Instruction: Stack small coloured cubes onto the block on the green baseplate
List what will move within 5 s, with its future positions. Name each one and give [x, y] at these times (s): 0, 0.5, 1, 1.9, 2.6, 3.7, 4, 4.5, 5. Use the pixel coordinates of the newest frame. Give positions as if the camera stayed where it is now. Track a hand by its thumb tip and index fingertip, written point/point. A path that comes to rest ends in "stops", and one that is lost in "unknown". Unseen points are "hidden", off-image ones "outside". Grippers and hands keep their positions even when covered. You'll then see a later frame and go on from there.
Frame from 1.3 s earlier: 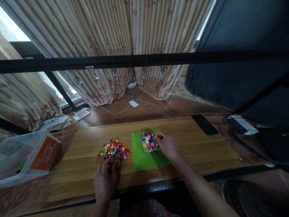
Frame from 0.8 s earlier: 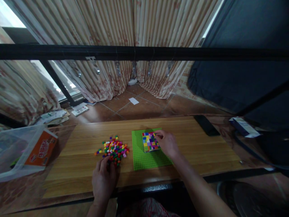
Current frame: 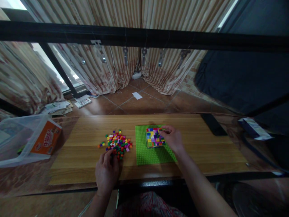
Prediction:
small coloured cube: hidden hidden hidden [127, 149] [151, 144] [164, 130] [162, 130] [161, 129] hidden
right hand: [159, 131]/[160, 128] [158, 131]/[160, 129] [168, 129]/[169, 129] [129, 151]/[126, 151] [154, 146]/[150, 145] [163, 131]/[162, 131] [162, 130]/[161, 129] [159, 130]/[160, 129] [169, 127]/[167, 130]

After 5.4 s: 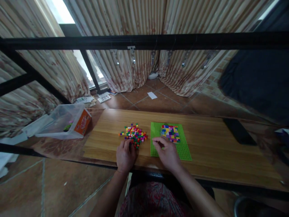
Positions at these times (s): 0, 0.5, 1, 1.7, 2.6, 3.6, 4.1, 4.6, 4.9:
small coloured cube: hidden [142, 140] [143, 141] [180, 132] [178, 128] [178, 127] hidden hidden hidden
right hand: [155, 142]/[151, 142] [143, 142]/[140, 143] [145, 145]/[142, 146] [180, 132]/[178, 132] [179, 129]/[177, 128] [178, 126]/[176, 128] [170, 133]/[166, 132] [150, 138]/[146, 137] [148, 137]/[145, 137]

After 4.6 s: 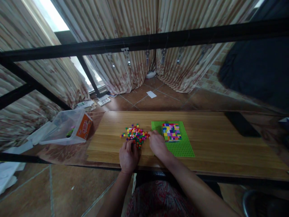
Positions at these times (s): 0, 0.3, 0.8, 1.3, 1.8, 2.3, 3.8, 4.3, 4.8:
small pink cube: hidden [148, 134] [146, 138] [177, 129] [175, 127] [177, 126] hidden hidden hidden
right hand: [151, 137]/[147, 136] [150, 137]/[146, 137] [149, 140]/[146, 141] [179, 129]/[175, 128] [176, 128]/[174, 128] [178, 126]/[177, 125] [169, 136]/[167, 135] [148, 140]/[145, 138] [149, 143]/[147, 143]

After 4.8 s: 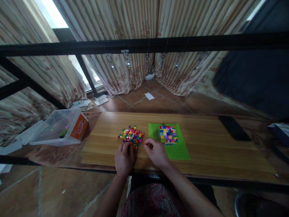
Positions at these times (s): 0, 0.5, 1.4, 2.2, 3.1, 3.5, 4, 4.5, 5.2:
small coloured cube: [145, 143] [177, 135] [177, 130] [173, 129] hidden hidden hidden hidden hidden
small coloured cube: hidden hidden hidden hidden hidden [135, 149] [136, 149] [135, 152] [180, 132]
left hand: [131, 147]/[131, 144] [131, 147]/[131, 143] [131, 146]/[131, 143] [131, 147]/[131, 144] [130, 147]/[131, 144] [129, 147]/[131, 144] [133, 152]/[135, 147] [134, 154]/[136, 154] [134, 154]/[136, 152]
right hand: [146, 145]/[144, 146] [177, 135]/[176, 136] [177, 130]/[175, 130] [174, 128]/[173, 127] [148, 151]/[143, 151] [138, 153]/[134, 152] [138, 151]/[137, 152] [137, 153]/[134, 154] [181, 132]/[179, 132]

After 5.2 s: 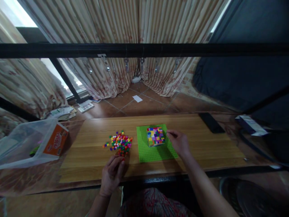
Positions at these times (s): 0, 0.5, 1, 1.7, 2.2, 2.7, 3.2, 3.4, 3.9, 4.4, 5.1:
small red cube: hidden hidden hidden [123, 160] [139, 165] [155, 167] [163, 139] [155, 133] [151, 134] [154, 131] [152, 132]
left hand: [123, 162]/[125, 160] [124, 162]/[126, 160] [124, 161]/[125, 160] [123, 161]/[124, 159] [139, 166]/[142, 166] [155, 168]/[154, 176] [128, 164]/[128, 163] [116, 162]/[117, 160] stops
right hand: [167, 133]/[166, 133] [162, 131]/[161, 132] [162, 129]/[161, 130] [166, 128]/[163, 131] [143, 169]/[138, 168] [157, 168]/[154, 172] [165, 140]/[161, 140] [156, 135]/[153, 137] [152, 134]/[151, 135] [155, 131]/[155, 128] [153, 132]/[153, 129]

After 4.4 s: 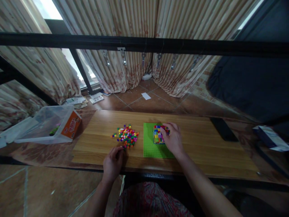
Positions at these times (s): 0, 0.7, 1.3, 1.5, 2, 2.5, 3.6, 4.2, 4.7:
small coloured cube: hidden hidden hidden hidden hidden [131, 145] [161, 132] stops
left hand: [122, 151]/[123, 150] [122, 150]/[124, 150] [122, 150]/[124, 150] [122, 150]/[123, 149] [113, 138]/[113, 131] [118, 138]/[121, 133] stops
right hand: [162, 129]/[162, 126] [159, 129]/[160, 126] [159, 129]/[160, 126] [158, 129]/[159, 126] [156, 142]/[152, 141] [131, 148]/[134, 149] [162, 133]/[160, 134] stops

